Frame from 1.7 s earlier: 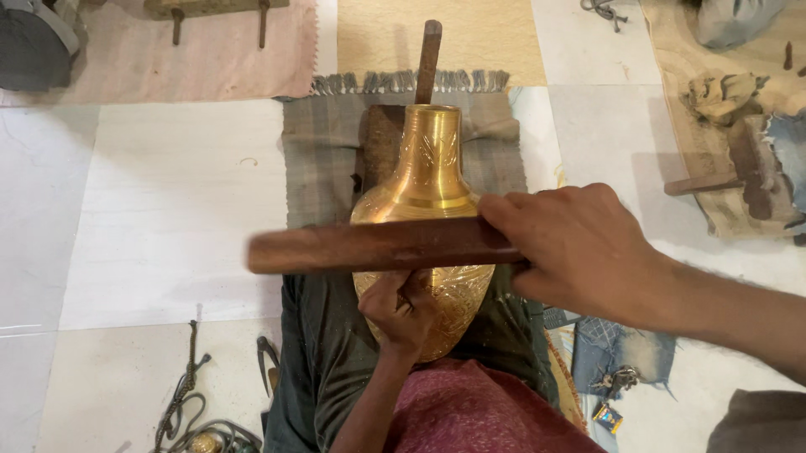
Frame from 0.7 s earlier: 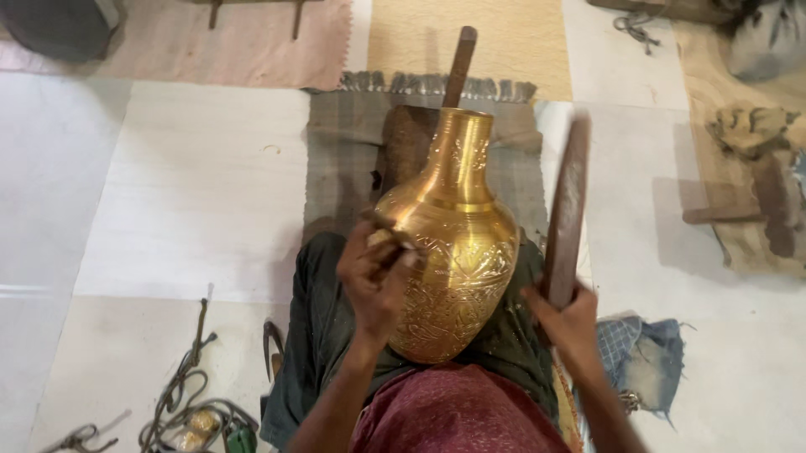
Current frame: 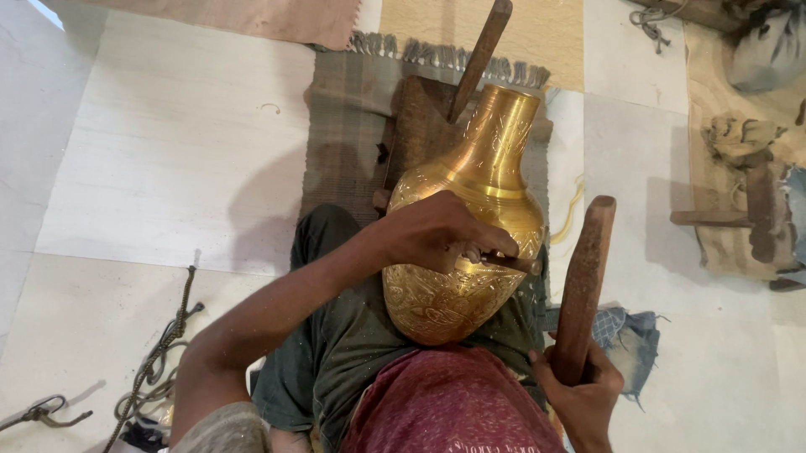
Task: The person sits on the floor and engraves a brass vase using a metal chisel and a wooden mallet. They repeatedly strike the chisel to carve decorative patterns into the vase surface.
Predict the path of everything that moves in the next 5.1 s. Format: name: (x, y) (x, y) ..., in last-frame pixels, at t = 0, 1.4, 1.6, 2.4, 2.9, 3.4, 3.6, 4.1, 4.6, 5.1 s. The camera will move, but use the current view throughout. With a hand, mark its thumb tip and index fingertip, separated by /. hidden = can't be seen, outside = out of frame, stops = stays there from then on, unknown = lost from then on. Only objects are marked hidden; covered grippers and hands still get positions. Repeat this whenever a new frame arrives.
wooden mallet stick: (583, 292) (574, 278) (606, 292) (679, 321) (689, 340) (613, 289) (599, 275) (539, 282) (652, 300) (602, 285)
metal chisel: (501, 260) (502, 271) (501, 266) (499, 264) (495, 258) (497, 261) (492, 258) stops
left hand: (467, 267)/(523, 248) (455, 256)/(520, 263) (449, 254)/(519, 259) (458, 255)/(521, 255) (453, 253)/(514, 251) (447, 252)/(504, 248) (439, 255)/(495, 243) (439, 243)/(479, 250) (439, 254)/(486, 235) (435, 249)/(486, 240)
right hand: (536, 357)/(556, 337) (551, 331)/(569, 331) (553, 329)/(572, 330) (558, 325)/(574, 324) (568, 336)/(587, 340) (567, 329)/(582, 317) (562, 317)/(578, 306) (570, 330)/(589, 315) (573, 318)/(591, 311) (573, 323)/(585, 322)

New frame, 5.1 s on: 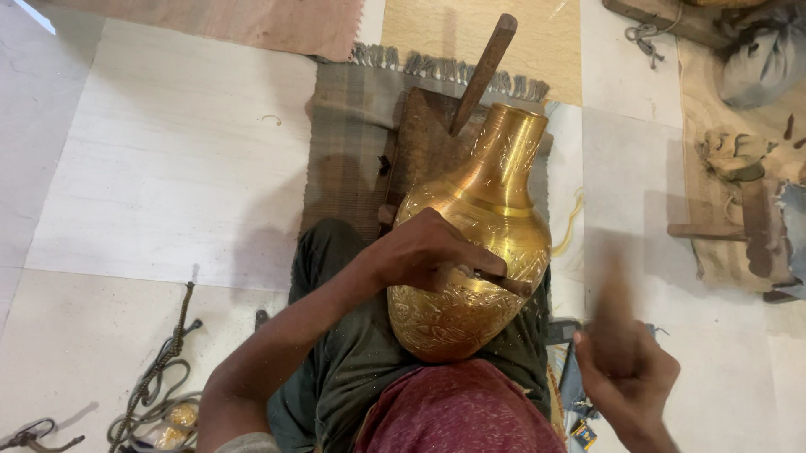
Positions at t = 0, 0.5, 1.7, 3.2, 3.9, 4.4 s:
wooden mallet stick: (615, 308) (668, 317) (630, 278) (481, 216) (576, 220) (533, 242)
metal chisel: (501, 281) (497, 277) (447, 218) (448, 274) (502, 246) (486, 262)
left hand: (447, 271)/(502, 265) (446, 273)/(496, 259) (463, 244)/(455, 214) (453, 261)/(469, 232) (480, 248)/(506, 233) (470, 257)/(505, 247)
right hand: (586, 346)/(598, 346) (590, 338)/(608, 327) (554, 345)/(564, 325) (591, 229)/(559, 204) (566, 320)/(574, 299) (623, 309)/(626, 271)

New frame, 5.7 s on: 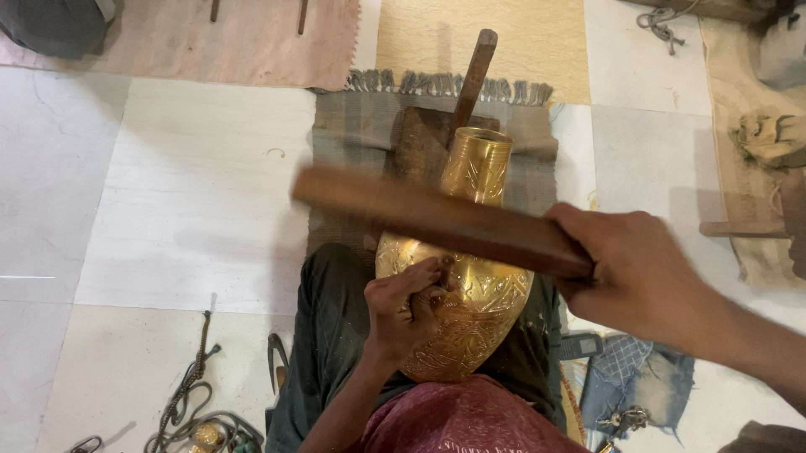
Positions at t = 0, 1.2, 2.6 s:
wooden mallet stick: (443, 223) (579, 318) (619, 325)
metal chisel: (441, 273) (502, 314) (501, 312)
left hand: (432, 273)/(446, 268) (458, 305)/(517, 300) (449, 302)/(513, 303)
right hand: (568, 279)/(566, 260) (539, 388)/(558, 368) (570, 375)/(594, 365)

